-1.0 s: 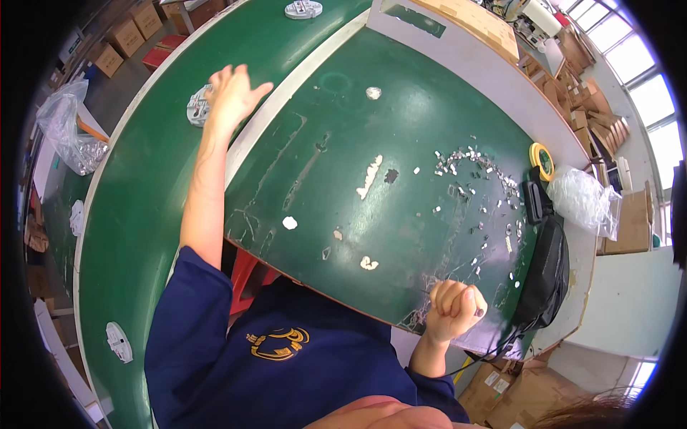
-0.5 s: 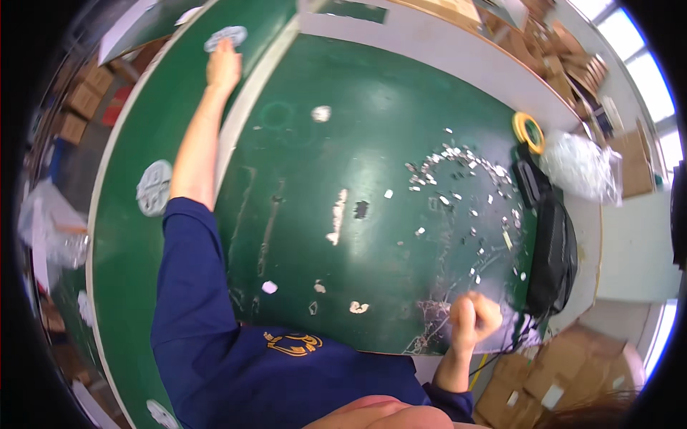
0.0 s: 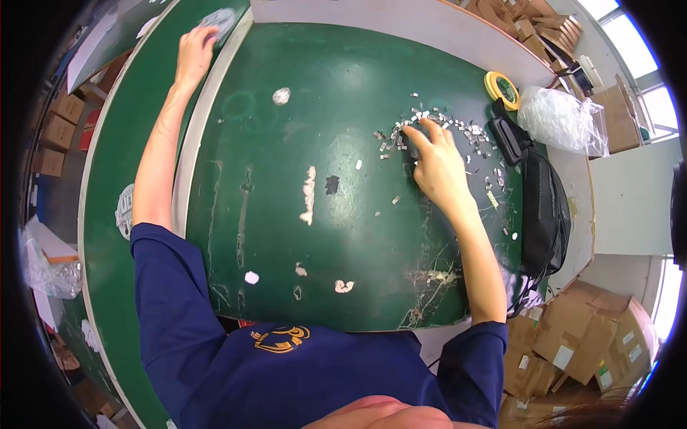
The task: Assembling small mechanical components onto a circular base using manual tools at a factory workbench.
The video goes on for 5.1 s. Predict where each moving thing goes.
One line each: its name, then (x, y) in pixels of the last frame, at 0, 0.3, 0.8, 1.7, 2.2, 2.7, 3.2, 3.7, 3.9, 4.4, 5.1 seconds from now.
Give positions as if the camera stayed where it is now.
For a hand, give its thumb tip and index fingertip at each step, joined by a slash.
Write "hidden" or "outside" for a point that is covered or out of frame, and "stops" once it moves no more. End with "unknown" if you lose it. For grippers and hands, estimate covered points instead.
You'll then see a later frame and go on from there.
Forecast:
round grey plastic base: (217, 25) (269, 35) (349, 309) (364, 315) (362, 316) (361, 315) (359, 316) stops
small dark-handled hand tool: (412, 248) (396, 234) (409, 222) (441, 295) (427, 283) (418, 273) (415, 273) (414, 272) (414, 274) (413, 279) (389, 305)
bunch of small metal clips: (404, 137) (374, 216) stops
small metal clip: hidden hidden (393, 216) (395, 300) (379, 294) (375, 283) (372, 286) (372, 284) (373, 287) (373, 289) (363, 286)
left hand: (209, 39)/(213, 31) (252, 63)/(258, 49) (308, 304)/(326, 305) (371, 300)/(372, 277) (364, 300)/(368, 294) (365, 292)/(370, 285) (365, 295)/(367, 289) (364, 294)/(366, 289) (367, 295)/(367, 290) (364, 297)/(365, 292) (355, 290)/(354, 284)
right hand: (423, 157)/(411, 131) (405, 220)/(385, 197) (399, 220)/(398, 211) (400, 301)/(400, 296) (388, 289)/(387, 286) (380, 278)/(380, 277) (376, 282)/(376, 280) (375, 280)/(376, 278) (376, 281)/(376, 279) (380, 286)/(380, 283) (375, 291)/(370, 286)

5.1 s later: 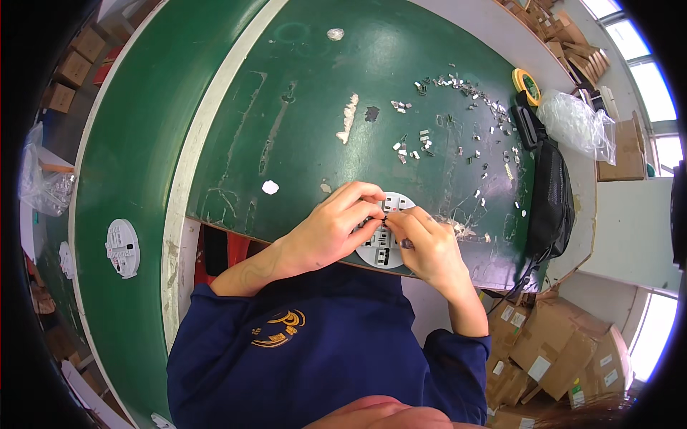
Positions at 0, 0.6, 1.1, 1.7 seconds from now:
small dark-handled hand tool: (408, 243) (490, 219) (465, 218) (480, 218)
left hand: (375, 223)/(377, 214) (383, 258)/(392, 198) (382, 270)/(391, 196) (381, 270)/(389, 195)
right hand: (395, 228)/(393, 219) (456, 195)/(446, 227) (455, 193)/(437, 232) (451, 183)/(445, 221)

